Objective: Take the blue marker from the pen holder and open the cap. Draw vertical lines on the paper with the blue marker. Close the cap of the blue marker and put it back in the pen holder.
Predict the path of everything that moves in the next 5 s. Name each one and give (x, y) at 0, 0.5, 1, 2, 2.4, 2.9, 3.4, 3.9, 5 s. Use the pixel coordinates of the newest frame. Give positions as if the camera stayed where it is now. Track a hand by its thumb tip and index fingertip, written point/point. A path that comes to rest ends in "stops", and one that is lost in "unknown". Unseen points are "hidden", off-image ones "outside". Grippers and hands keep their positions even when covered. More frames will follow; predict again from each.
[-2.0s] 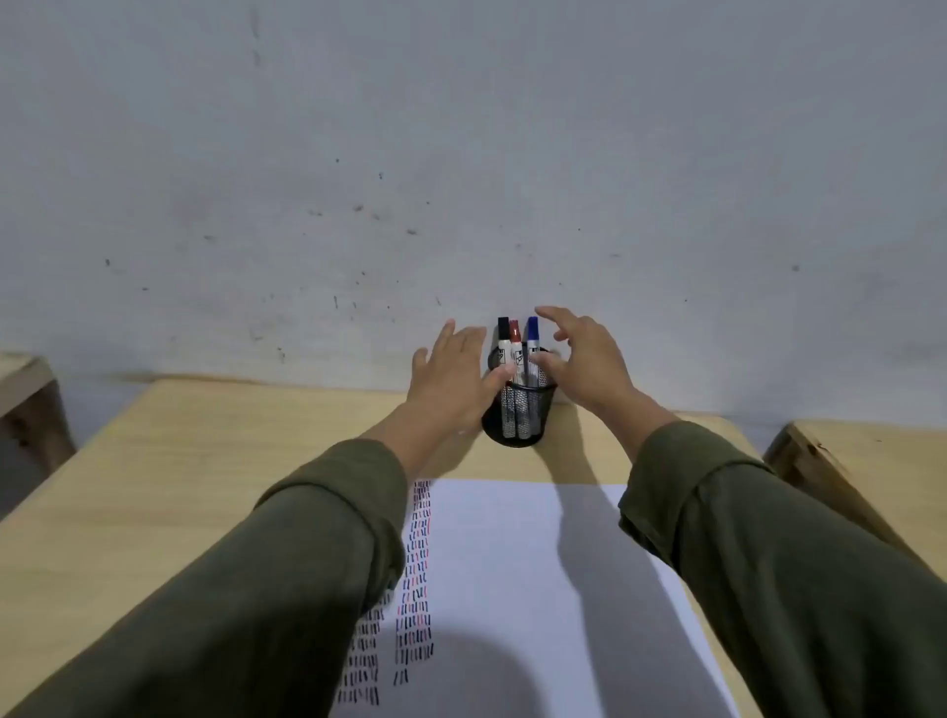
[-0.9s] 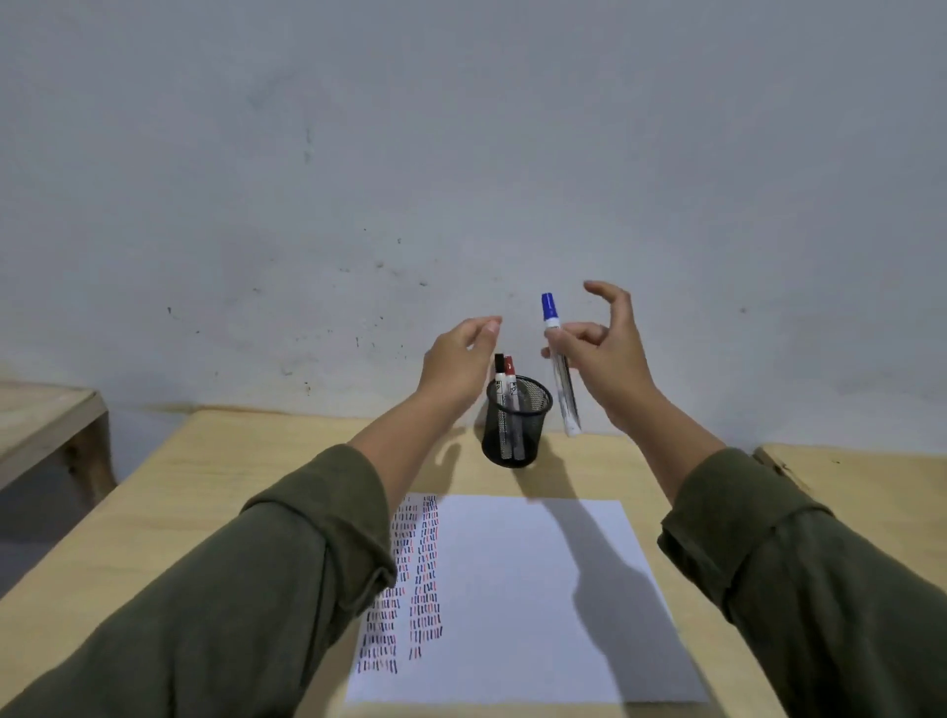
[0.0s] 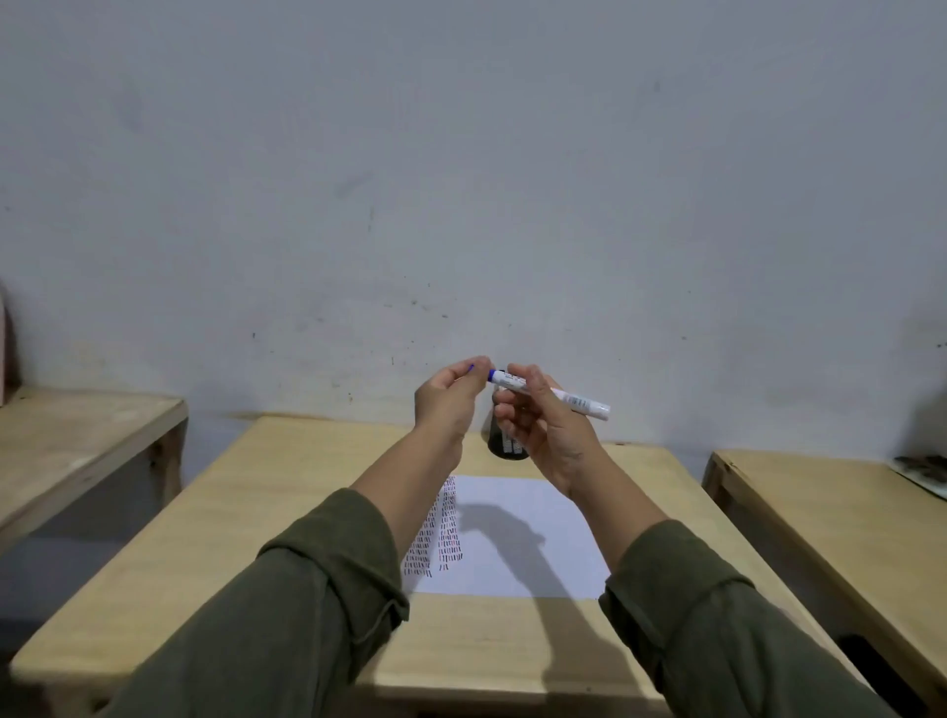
blue marker: (545, 392) (529, 413) (523, 487) (501, 541) (503, 540) (513, 465) (521, 430) (525, 428) (538, 359)
blue marker cap: (482, 373) (472, 395) (381, 475) (393, 535) (392, 533) (423, 457) (459, 416) (470, 409) (549, 333)
left hand: (487, 361)/(488, 361) (471, 387)/(483, 382) (392, 477)/(392, 473) (415, 535)/(397, 518) (404, 530)/(397, 521) (420, 445)/(423, 430) (452, 406)/(458, 404) (469, 398)/(470, 397) (509, 393)/(489, 380)
right hand: (526, 368)/(508, 370) (505, 388)/(491, 392) (492, 478)/(485, 467) (467, 547)/(463, 555) (469, 550)/(464, 557) (486, 452)/(468, 453) (492, 420)/(478, 403) (496, 409)/(472, 402) (539, 367)/(551, 318)

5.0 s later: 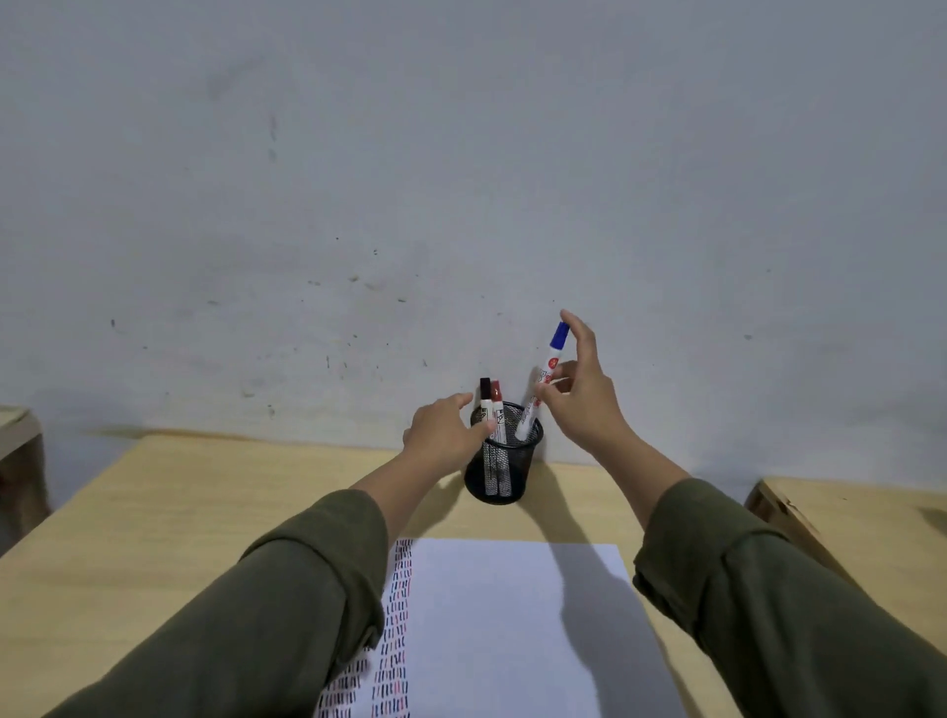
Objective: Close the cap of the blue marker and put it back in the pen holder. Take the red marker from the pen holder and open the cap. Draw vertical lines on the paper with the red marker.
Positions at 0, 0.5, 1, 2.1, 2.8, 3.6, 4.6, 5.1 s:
blue marker: (542, 380) (520, 433) stops
red marker: (502, 438) (502, 438) (499, 435) (522, 503) outside outside outside outside
blue marker cap: (559, 336) (523, 392) stops
red marker cap: (496, 391) (496, 391) (498, 390) (450, 396) (451, 532) hidden hidden hidden
left hand: (495, 419)/(467, 393) (492, 430)/(474, 402) (491, 428)/(475, 401) (449, 372)/(461, 373) (426, 481)/(472, 437) (309, 672)/(305, 655) outside/(285, 656) outside/(284, 654)
right hand: (540, 383)/(561, 309) (515, 426)/(517, 373) (505, 399)/(494, 373) (514, 450)/(514, 410) (628, 482)/(516, 525) (483, 647)/(456, 645) outside outside

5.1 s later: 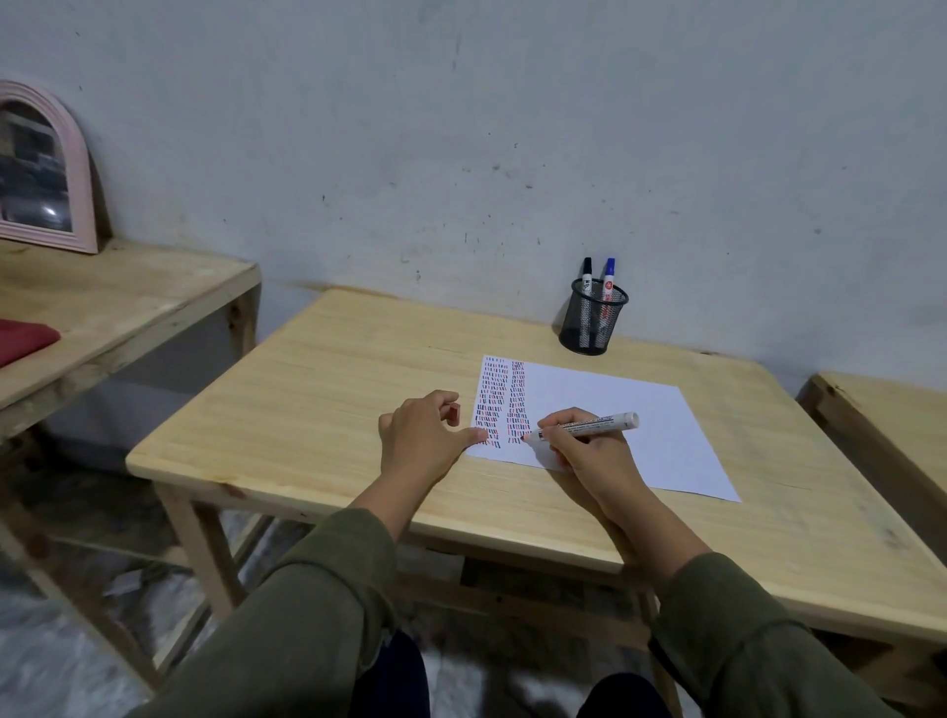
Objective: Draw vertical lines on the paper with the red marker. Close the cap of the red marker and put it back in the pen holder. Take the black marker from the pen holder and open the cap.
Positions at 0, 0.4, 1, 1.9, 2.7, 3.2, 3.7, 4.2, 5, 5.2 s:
red marker: (583, 429) (586, 428) (604, 394) (628, 342) (597, 303) (636, 244) (619, 246) (602, 298) stops
black marker: (586, 302) (586, 302) (586, 302) (586, 302) (586, 302) (586, 302) (586, 302) (586, 302) (600, 279) (617, 223)
red marker cap: hidden hidden hidden (549, 312) (532, 265) (645, 191) (629, 215) (606, 269) stops
black marker cap: (587, 266) (587, 266) (587, 266) (587, 266) (587, 266) (587, 266) (587, 266) (587, 266) (609, 253) (640, 192)
left hand: (487, 422)/(454, 389) (482, 418)/(454, 389) (465, 364)/(472, 353) (544, 293)/(555, 309) (526, 254)/(541, 242) (596, 211)/(586, 206) (589, 279)/(570, 267) (589, 292)/(579, 279) (591, 279)/(578, 266) (590, 224)/(584, 226)
right hand: (544, 428)/(539, 429) (547, 427)/(542, 430) (571, 380)/(557, 371) (586, 325)/(567, 317) (649, 267)/(576, 276) (634, 234)/(664, 170) (620, 242)/(624, 198) (602, 279)/(596, 257) (600, 262)/(611, 241) (629, 202)/(650, 181)

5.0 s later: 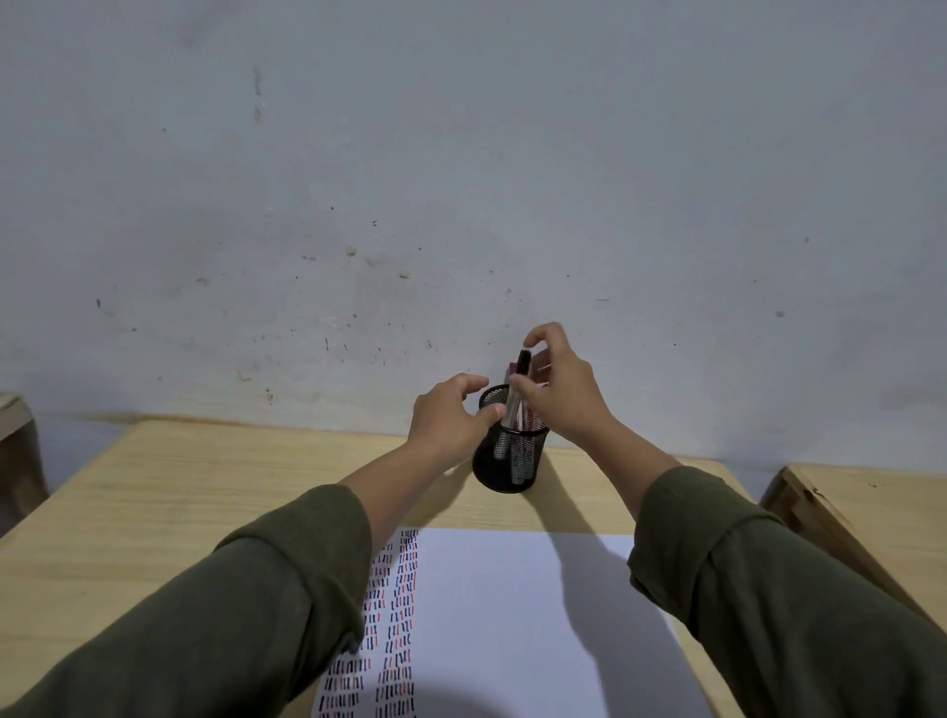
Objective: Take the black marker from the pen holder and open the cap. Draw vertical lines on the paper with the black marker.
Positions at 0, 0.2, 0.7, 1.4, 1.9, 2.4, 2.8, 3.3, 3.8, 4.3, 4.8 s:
black marker: (515, 403) (527, 342) (533, 521) (520, 686) outside outside outside outside outside outside outside
black marker cap: (524, 361) (554, 291) (468, 392) (383, 539) (415, 628) (335, 611) outside outside stops
left hand: (502, 403)/(486, 377) (489, 340)/(483, 333) (442, 393)/(484, 361) (372, 517)/(382, 519) (412, 614)/(441, 591) (314, 598)/(343, 581) (278, 717)/(271, 711) outside/(285, 672) outside/(283, 661) outside/(282, 663) outside/(286, 672)
right hand: (513, 375)/(525, 347) (541, 305)/(567, 276) (487, 417)/(516, 390) (589, 669)/(501, 568) (535, 640)/(494, 675) outside outside outside outside outside outside

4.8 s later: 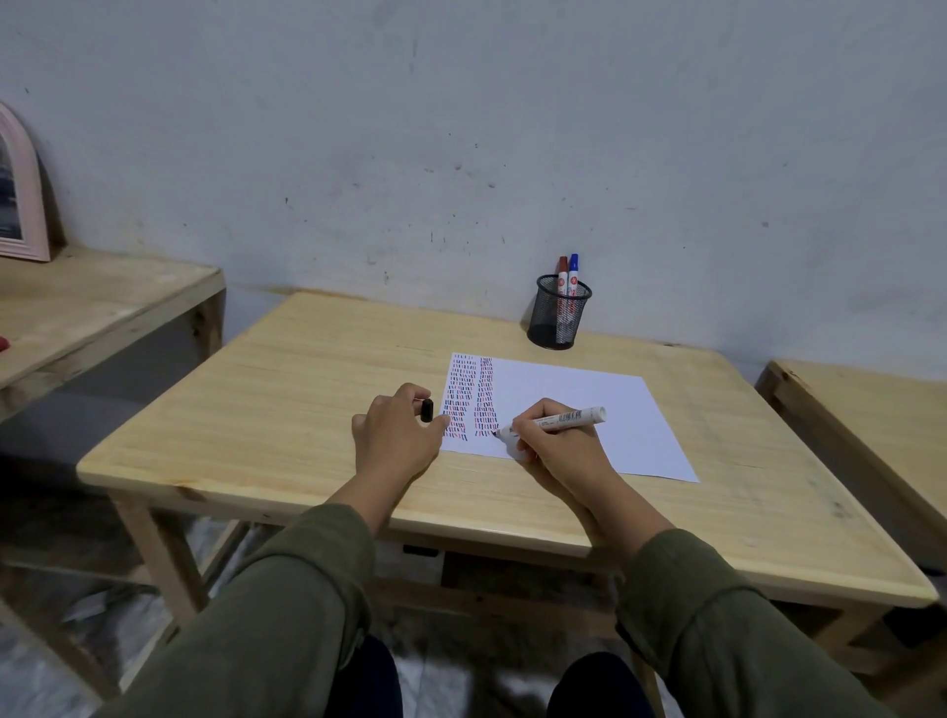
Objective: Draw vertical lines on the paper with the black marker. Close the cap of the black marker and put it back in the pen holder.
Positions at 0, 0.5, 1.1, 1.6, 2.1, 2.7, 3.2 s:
black marker: (552, 423) (563, 396) (562, 351) (562, 348) (571, 352) (542, 310) (564, 285)
black marker cap: (426, 410) (414, 381) (478, 329) (489, 329) (504, 338) (490, 296) (548, 238)
left hand: (444, 408)/(426, 390) (424, 375)/(432, 373) (466, 319)/(472, 322) (481, 316)/(483, 319) (500, 327)/(502, 331) (484, 286)/(489, 284) (539, 242)/(541, 237)
right hand: (512, 430)/(516, 430) (521, 385)/(515, 386) (521, 337)/(510, 335) (528, 334)/(514, 331) (531, 338)/(521, 339) (570, 302)/(522, 291) (560, 281)/(565, 270)

